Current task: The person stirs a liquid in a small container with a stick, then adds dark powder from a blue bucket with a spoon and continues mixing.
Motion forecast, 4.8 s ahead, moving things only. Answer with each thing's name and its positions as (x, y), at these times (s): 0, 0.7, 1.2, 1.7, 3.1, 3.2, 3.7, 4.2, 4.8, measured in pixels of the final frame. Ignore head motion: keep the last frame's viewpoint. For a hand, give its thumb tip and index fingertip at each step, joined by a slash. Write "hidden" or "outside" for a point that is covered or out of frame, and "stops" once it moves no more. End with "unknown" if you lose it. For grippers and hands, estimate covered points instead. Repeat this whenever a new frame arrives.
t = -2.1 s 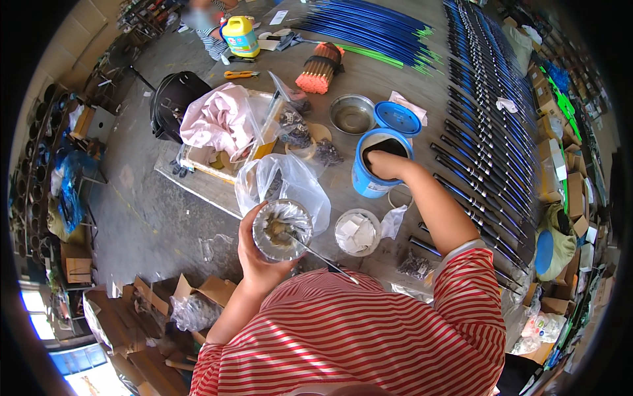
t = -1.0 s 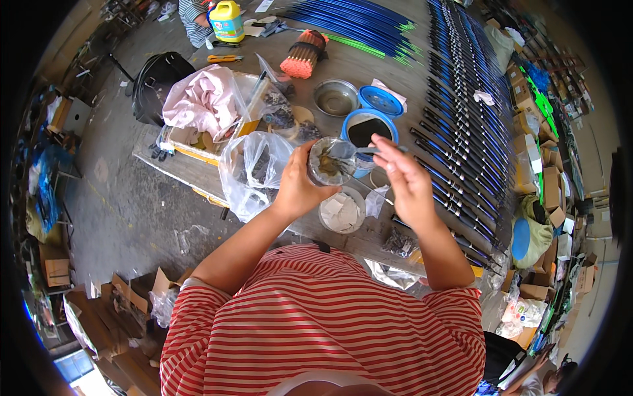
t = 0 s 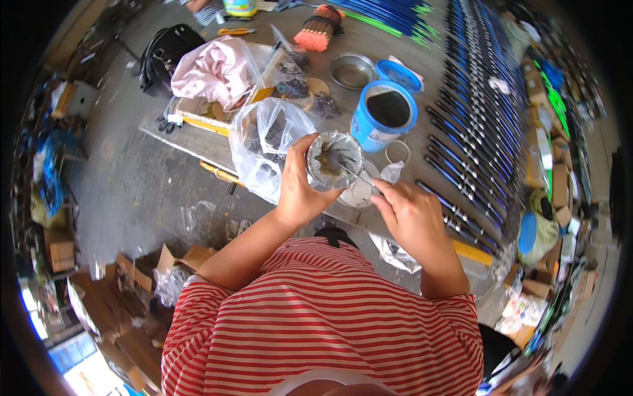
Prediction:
small plastic-lined mixing cup: (334, 160) (348, 308) (395, 363) (411, 378) (423, 373) (419, 378) (422, 375) (422, 378) (424, 381)
thin stirring stick: (360, 178) hidden hidden (415, 395) outside outside outside stops
left hand: (341, 184)/(316, 137) (342, 318)/(352, 288) (381, 367)/(407, 354) (396, 381)/(425, 371) (404, 378)/(439, 367) (403, 378)/(438, 369) (403, 380)/(438, 368) (403, 383)/(437, 371) (406, 386)/(441, 374)
right hand: (375, 204)/(379, 185) (355, 350)/(355, 347) (390, 393)/(395, 390) outside outside outside outside stops

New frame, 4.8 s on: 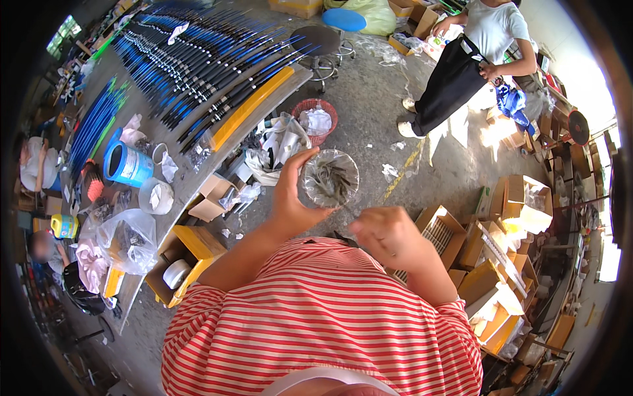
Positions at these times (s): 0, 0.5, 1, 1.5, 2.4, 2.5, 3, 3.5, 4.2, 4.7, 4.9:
small plastic-lined mixing cup: (330, 178) (339, 184) (336, 183) (332, 185) (337, 190) (335, 189) (337, 190) (341, 191) (332, 185) stops
thin stirring stick: (351, 213) (343, 216) (357, 204) (364, 209) (361, 210) (358, 217) (359, 215) (363, 212) (359, 213) (358, 205) (349, 206)
right hand: (352, 234)/(351, 228) (351, 233)/(349, 229) (357, 231)/(353, 225) (357, 230)/(362, 229) (358, 223)/(372, 230) (357, 230)/(371, 234) (358, 226)/(368, 230) (357, 223)/(372, 232) (353, 231)/(364, 235) (351, 225)/(361, 229) (350, 223)/(357, 226)

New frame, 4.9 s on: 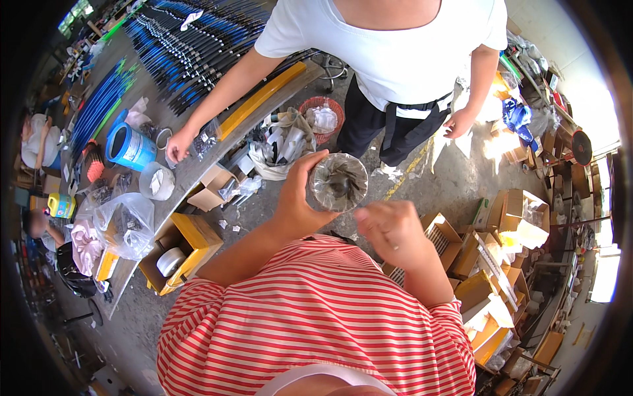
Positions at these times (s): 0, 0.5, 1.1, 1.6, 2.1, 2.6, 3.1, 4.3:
small plastic-lined mixing cup: (339, 182) (340, 183) (337, 182) (339, 184) (341, 187) (337, 185) (323, 181) (386, 87)
thin stirring stick: (357, 205) (351, 213) (363, 199) (357, 207) (355, 211) (351, 210) (340, 197) (401, 106)
left hand: (342, 206)/(325, 153) (340, 207)/(325, 153) (339, 209)/(325, 155) (343, 211)/(326, 156) (343, 212)/(325, 155) (339, 209)/(322, 155) (326, 207)/(312, 155) (398, 104)/(371, 76)
right hand: (357, 222)/(363, 225) (354, 224)/(368, 232) (360, 218)/(371, 226) (353, 217)/(367, 225) (352, 220)/(367, 230) (349, 223)/(360, 228) (334, 203)/(340, 216) (433, 129)/(435, 115)

